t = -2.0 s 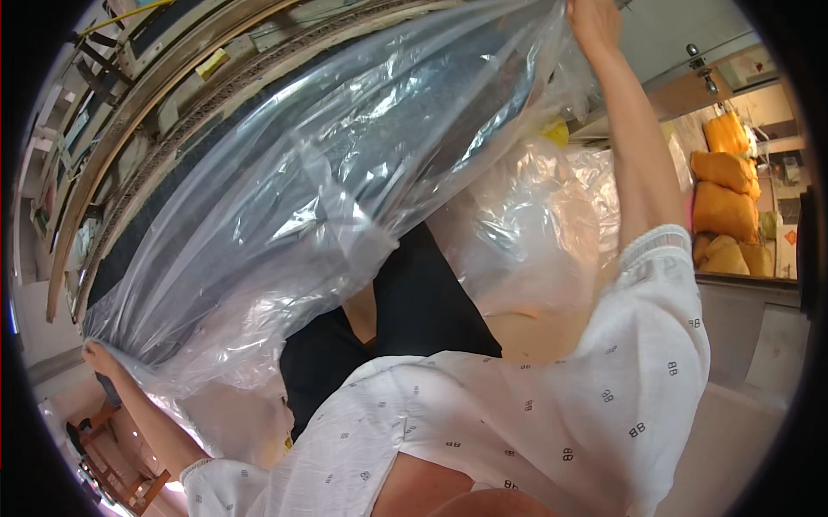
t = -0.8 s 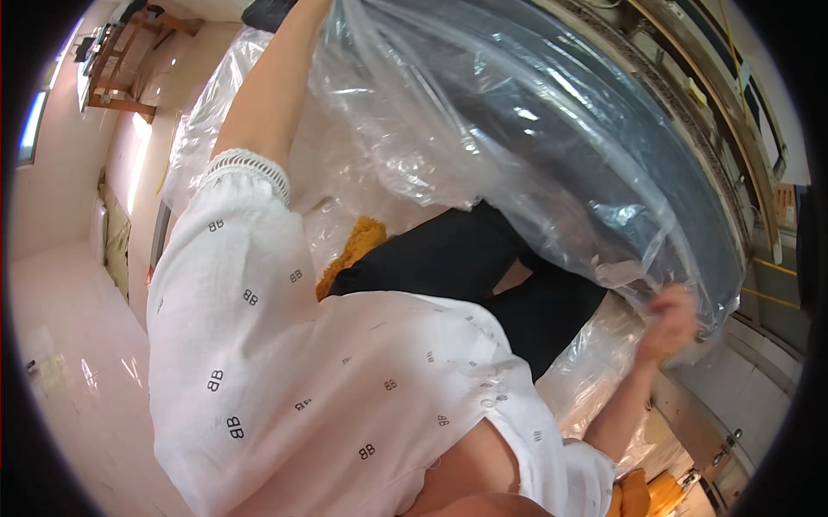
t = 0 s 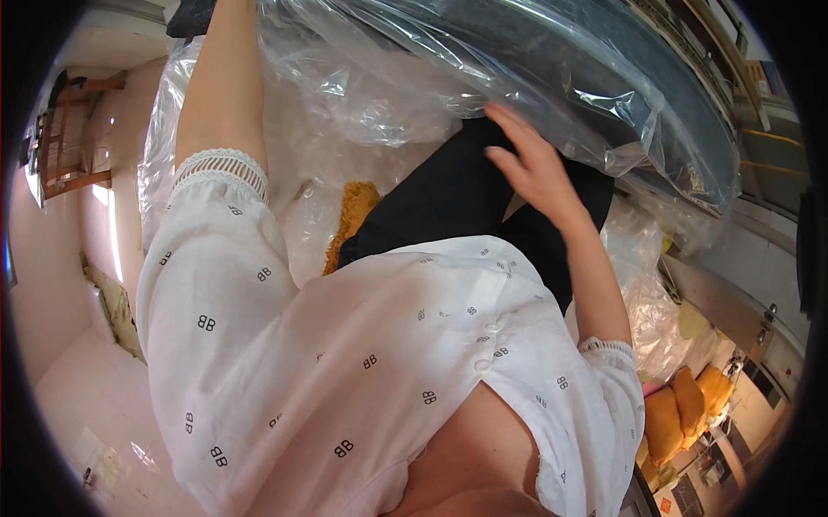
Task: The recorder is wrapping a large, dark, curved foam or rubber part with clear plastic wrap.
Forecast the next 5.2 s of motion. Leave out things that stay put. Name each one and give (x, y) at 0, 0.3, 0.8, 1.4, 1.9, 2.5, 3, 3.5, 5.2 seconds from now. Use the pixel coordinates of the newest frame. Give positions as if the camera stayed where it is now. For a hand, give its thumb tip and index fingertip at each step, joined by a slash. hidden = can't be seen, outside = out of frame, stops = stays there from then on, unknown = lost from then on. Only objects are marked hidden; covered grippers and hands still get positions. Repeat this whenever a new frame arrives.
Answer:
large clear plastic bag: (479, 78) (471, 84) (481, 106) (577, 137) (559, 107) (555, 100) (521, 106) (523, 72) (515, 52)
left hand: outside outside outside outside outside outside/(174, 0) (91, 77)/(89, 71) outside outside
right hand: (500, 148)/(499, 118) (520, 152)/(521, 165) (647, 218)/(651, 201) (703, 325)/(699, 328) (708, 186)/(719, 183) (725, 169)/(732, 161) (700, 141)/(707, 139) (769, 139)/(766, 133) (726, 133)/(725, 137)

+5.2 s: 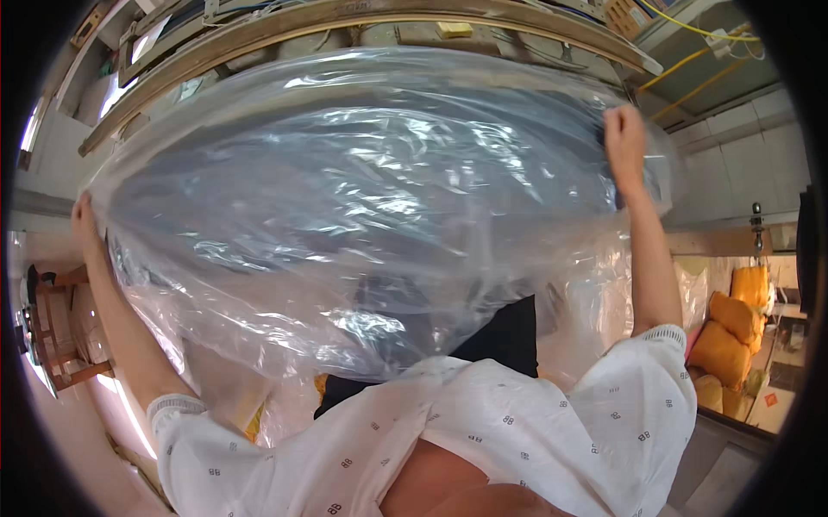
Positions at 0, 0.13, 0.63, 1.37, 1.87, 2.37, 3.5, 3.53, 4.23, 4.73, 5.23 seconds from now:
large clear plastic bag: (369, 207) (378, 220) (453, 224) (432, 239) (418, 245) (417, 250) (385, 199) (386, 197) (395, 186) (424, 207) (290, 297)
left hand: (98, 179)/(103, 179) (73, 239)/(68, 239) (307, 140)/(296, 135) (165, 213)/(165, 220) (165, 215)/(167, 216) (127, 251)/(130, 248) (164, 117)/(158, 127) (165, 117)/(157, 130) (145, 137)/(145, 139) (283, 278)/(289, 262) (210, 417)/(205, 405)
right hand: (622, 118)/(624, 121) (588, 159)/(596, 142) (618, 150)/(635, 137) (611, 186)/(617, 163) (606, 177)/(611, 167) (606, 160)/(616, 162) (588, 74)/(602, 78) (590, 74)/(606, 78) (619, 77)/(608, 88) (646, 114)/(636, 113) (639, 101)/(629, 100)

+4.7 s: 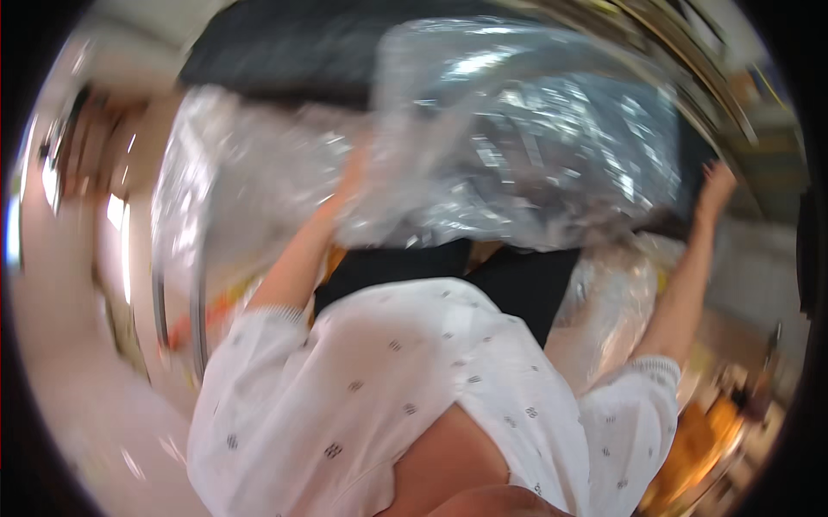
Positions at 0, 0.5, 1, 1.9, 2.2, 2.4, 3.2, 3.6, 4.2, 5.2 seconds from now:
large clear plastic bag: (505, 142) (340, 176) (278, 290) (363, 209) (328, 234) (300, 248) (565, 458) stops
clear plastic sheet: hidden hidden hidden hidden hidden hidden (577, 298) (580, 303) (588, 316) (630, 354)
left hand: (348, 148)/(359, 139) (204, 261)/(205, 248) (143, 422)/(140, 422) (322, 251)/(298, 239) (289, 306)/(261, 293) (264, 340)/(236, 328) (221, 112)/(210, 95) (485, 11)/outside (479, 9)/outside (549, 299)/(551, 287)
right hand: (720, 164)/(712, 160) (718, 152)/(710, 149) (717, 168)/(715, 166) (723, 242)/(726, 243) (701, 220)/(705, 216) (702, 259)/(705, 259) (598, 284)/(592, 294) (581, 329)/(579, 332) (595, 307)/(593, 305) (680, 306)/(682, 305)

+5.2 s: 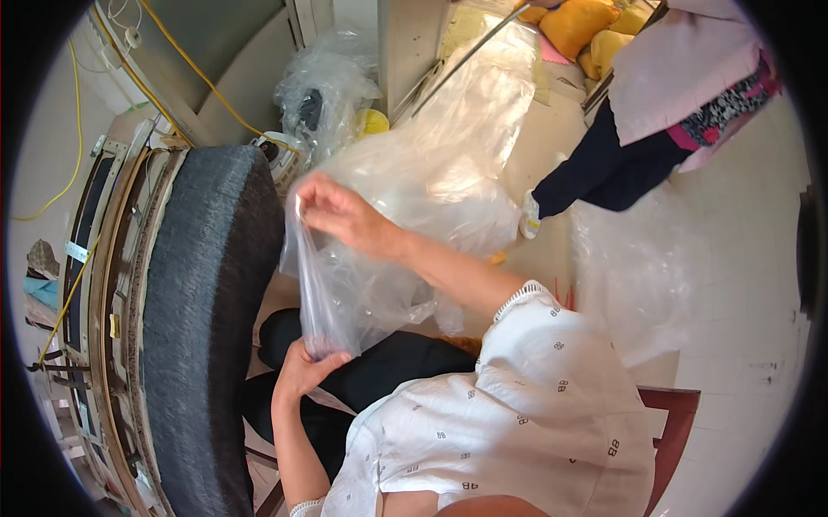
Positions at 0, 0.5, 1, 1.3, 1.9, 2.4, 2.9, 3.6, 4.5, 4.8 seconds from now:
clear plastic sheet: (395, 239) (224, 312) (254, 408) (255, 419) (254, 404) (250, 402) (242, 411) (238, 400) (208, 447) (208, 447)
left hand: (346, 359)/(340, 350) (186, 505)/(182, 492) outside outside outside (194, 511)/outside (174, 493)/(172, 506) outside outside outside
right hand: (301, 217)/(299, 213) (112, 102)/(104, 94) (207, 216)/(190, 201) (224, 133)/(226, 129) (233, 143)/(228, 123) (224, 142)/(218, 130) (161, 337)/(150, 331) (164, 362)/(148, 354) outside/(212, 516) outside

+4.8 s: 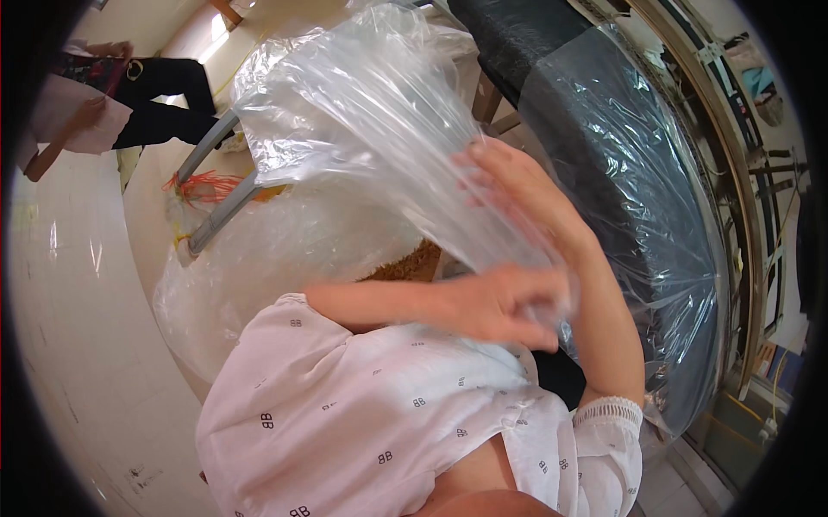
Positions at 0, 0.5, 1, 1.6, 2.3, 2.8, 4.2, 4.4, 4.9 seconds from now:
clear plastic film: (395, 136) (413, 167) (607, 331) (564, 455) (632, 344) (633, 267) (599, 271) (601, 265) (605, 273)
left hand: (539, 344)/(544, 314) (511, 234)/(524, 218) (597, 474)/(618, 478) (677, 410)/(675, 404) (568, 153)/(594, 160) (625, 5)/outside (588, 75)/(575, 69) (591, 70)/(572, 62) (655, 117)/(674, 103)
right hand: (492, 146)/(477, 138) (635, 355)/(604, 325) (622, 452)/(629, 429) outside (672, 476)/(676, 467) (674, 475)/(673, 470) (680, 446)/(675, 445) stops

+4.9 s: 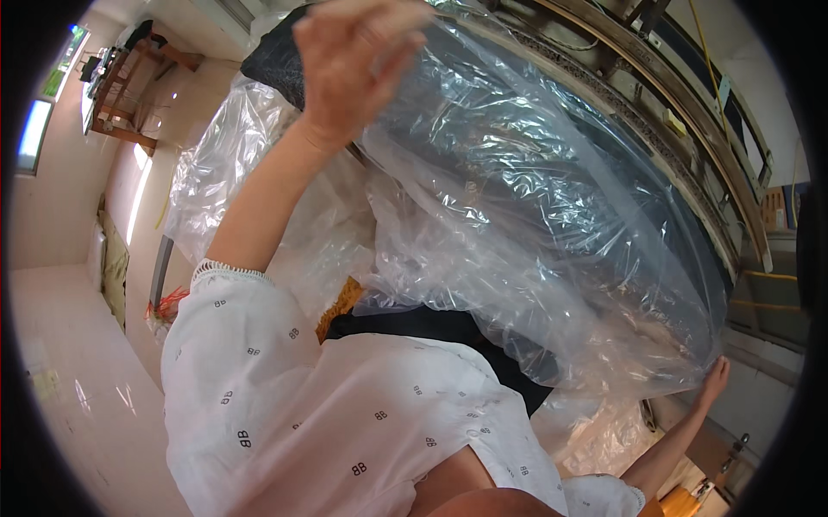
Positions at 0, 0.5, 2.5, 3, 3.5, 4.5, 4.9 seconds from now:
clear plastic sheet: (530, 194) (530, 194) (601, 246) (578, 250) (585, 217) (611, 206) (593, 214)
clear plastic film: (524, 226) (517, 205) (551, 239) (544, 239) (534, 207) (556, 205) (551, 205)
left hand: (409, 46)/(410, 16) (400, 27)/(378, 16) (311, 7)/(303, 8) (213, 47)/(220, 47) (295, 3)/(287, 6) outside outside
right hand: (723, 357)/(718, 358) (718, 354)/(713, 357) (714, 298)/(714, 298) (711, 269)/(714, 267) (731, 254)/(730, 255) (738, 252)/(736, 260) (724, 274)/(720, 283)

